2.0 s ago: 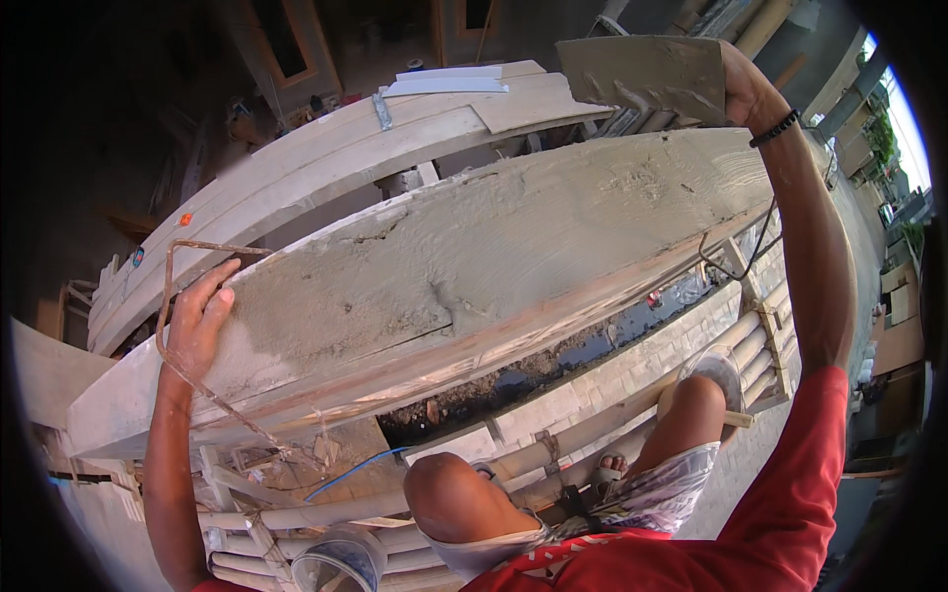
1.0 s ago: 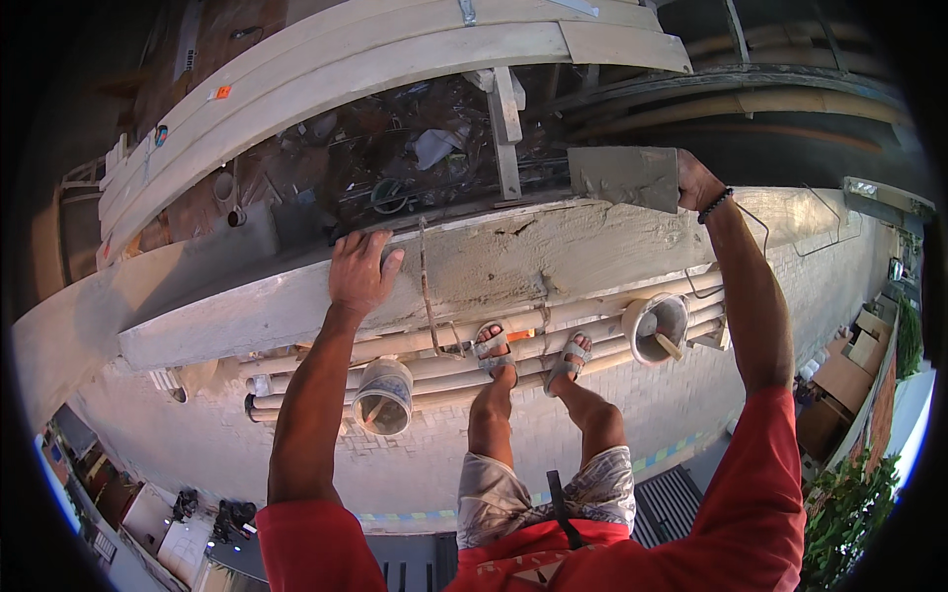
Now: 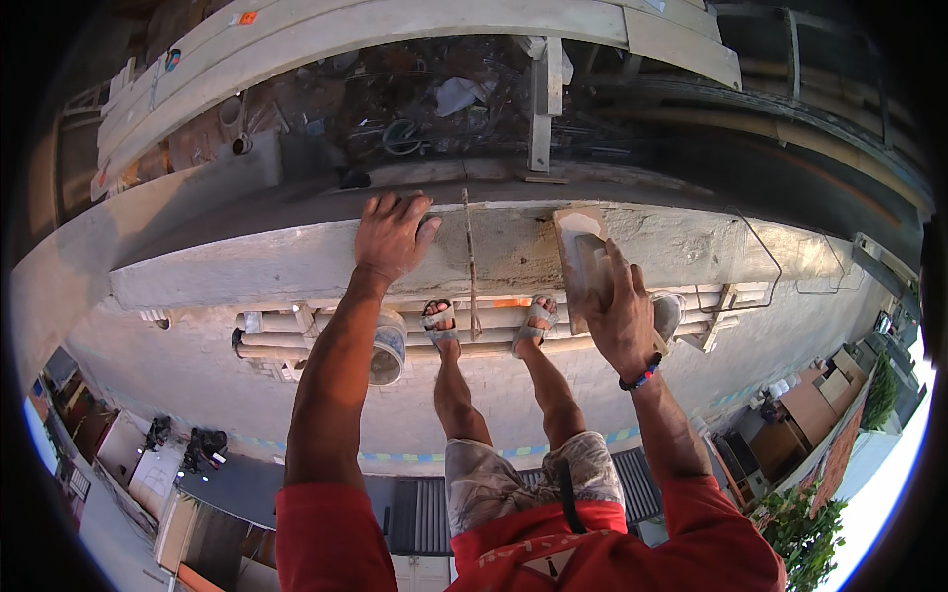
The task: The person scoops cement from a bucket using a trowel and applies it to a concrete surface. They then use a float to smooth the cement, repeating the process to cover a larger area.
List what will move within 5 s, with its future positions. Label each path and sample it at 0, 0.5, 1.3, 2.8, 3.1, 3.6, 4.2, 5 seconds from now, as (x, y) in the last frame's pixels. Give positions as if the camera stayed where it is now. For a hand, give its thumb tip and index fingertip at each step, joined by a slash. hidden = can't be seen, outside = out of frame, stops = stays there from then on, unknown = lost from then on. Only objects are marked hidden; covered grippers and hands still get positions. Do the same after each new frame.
wooden plastering float: (587, 266) (577, 249) (650, 205) (560, 286) (709, 262) (563, 244) (712, 270) (615, 163)
left hand: (435, 222)/(425, 202) (439, 226)/(429, 204) (434, 223)/(424, 200) (420, 222)/(409, 194) (420, 221)/(409, 193) (419, 221)/(408, 192) (425, 224)/(411, 195) (432, 228)/(418, 201)
right hand: (597, 298)/(614, 241) (581, 283)/(601, 234) (642, 226)/(670, 209) (570, 315)/(596, 290) (715, 279)/(729, 269) (563, 282)/(593, 255) (718, 281)/(726, 270) (619, 176)/(641, 152)

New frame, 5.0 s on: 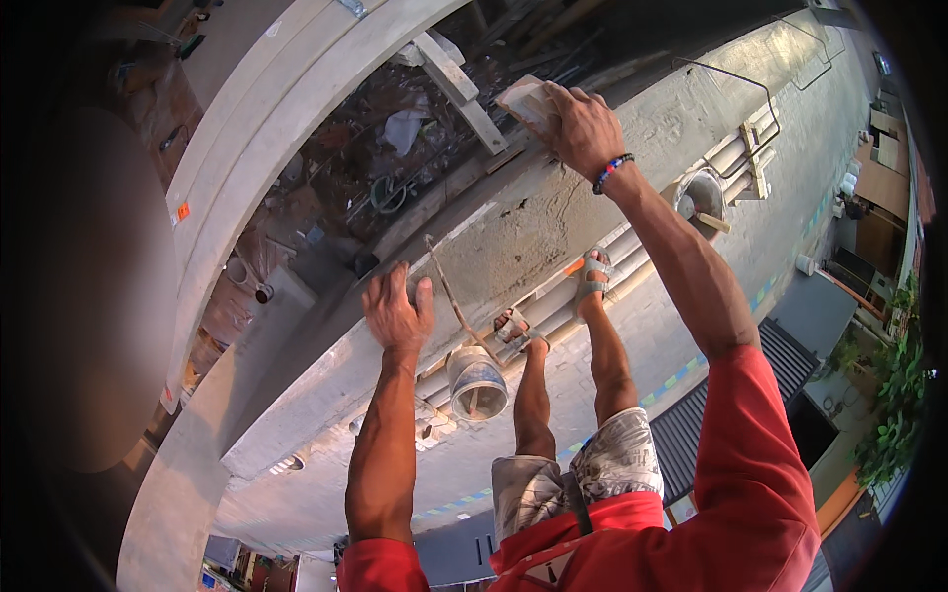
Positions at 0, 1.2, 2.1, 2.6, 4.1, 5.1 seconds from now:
wooden plastering float: (536, 108) (670, 166) (661, 138) (636, 193) (684, 206) (571, 247)
left hand: (429, 280)/(405, 265) (420, 282)/(397, 262) (413, 281)/(390, 262) (410, 282)/(388, 264) (405, 278)/(385, 259) (414, 277)/(391, 261)
right hand: (549, 116)/(550, 80) (685, 172)/(688, 148) (679, 151)/(688, 128) (660, 216)/(667, 187) (702, 220)/(696, 201) (574, 288)/(595, 246)

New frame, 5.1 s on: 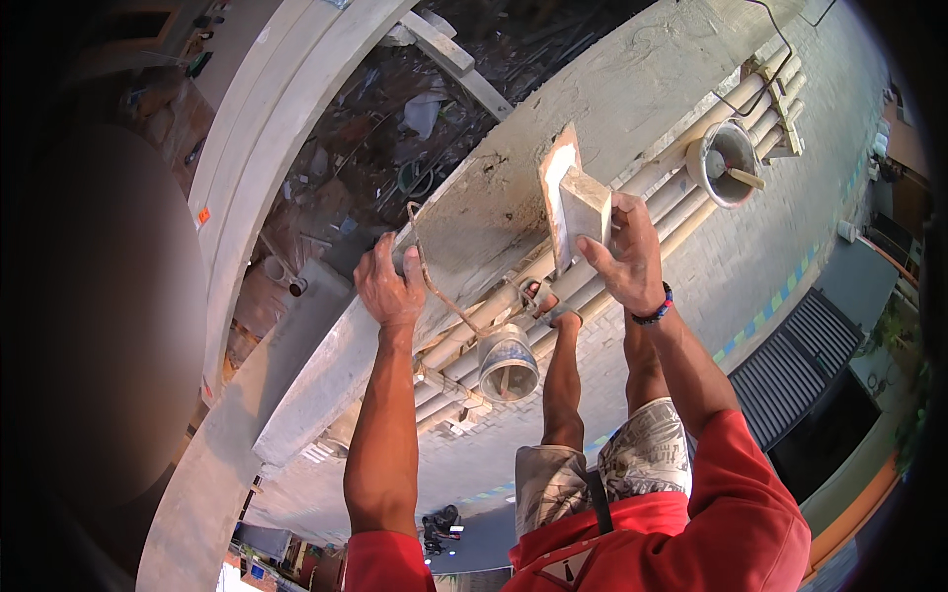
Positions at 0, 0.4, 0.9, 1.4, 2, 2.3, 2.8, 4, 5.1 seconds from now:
wooden plastering float: (572, 200) (539, 208) (596, 266) (633, 310) (650, 304) (653, 301) (652, 300) (615, 210) (532, 235)
left hand: (413, 249)/(391, 235) (414, 248)/(391, 233) (418, 245)/(394, 229) (425, 332)/(405, 318) (462, 287)/(457, 262) (459, 285)/(454, 266) (459, 282)/(454, 268) (462, 308)/(441, 277) (446, 311)/(434, 277)
right hand: (579, 246)/(601, 197) (556, 247)/(573, 213) (608, 294)/(624, 267) (639, 326)/(645, 311) (660, 313)/(662, 301) (663, 309)/(665, 300) (662, 309)/(663, 299) (627, 230)/(644, 191) (560, 266)/(554, 226)

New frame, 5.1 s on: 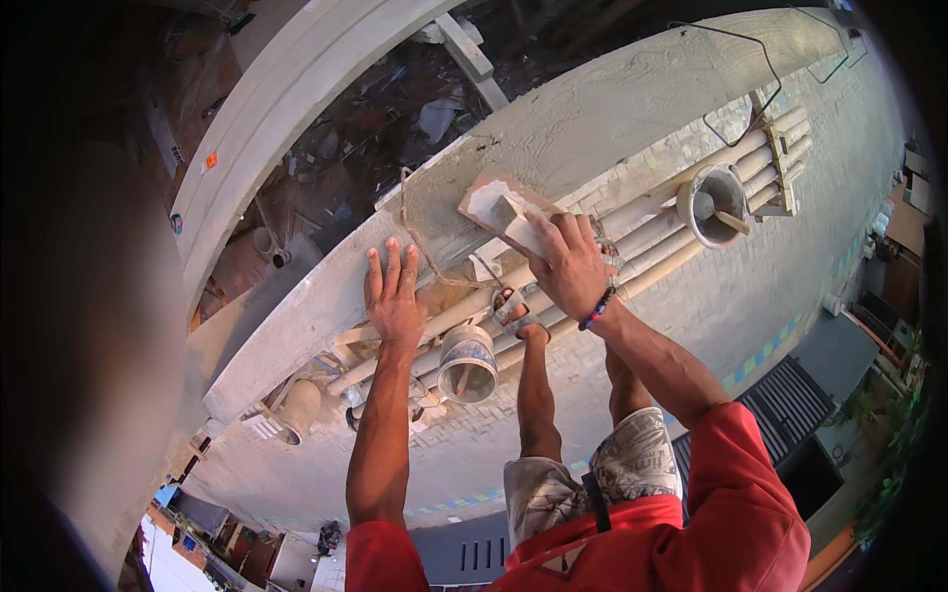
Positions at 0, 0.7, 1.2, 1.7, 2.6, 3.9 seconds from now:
wooden plastering float: (512, 218) (662, 257) (651, 189) (686, 200) (485, 213) (536, 95)
left hand: (418, 287)/(414, 248) (424, 288)/(406, 253) (376, 213)/(342, 193) (370, 222)/(363, 221) (378, 220)/(373, 226) (395, 221)/(389, 227)
right hand: (535, 253)/(534, 210) (671, 275)/(688, 248) (665, 207)/(653, 193) (693, 218)/(698, 195) (525, 229)/(526, 184) (550, 79)/(541, 74)

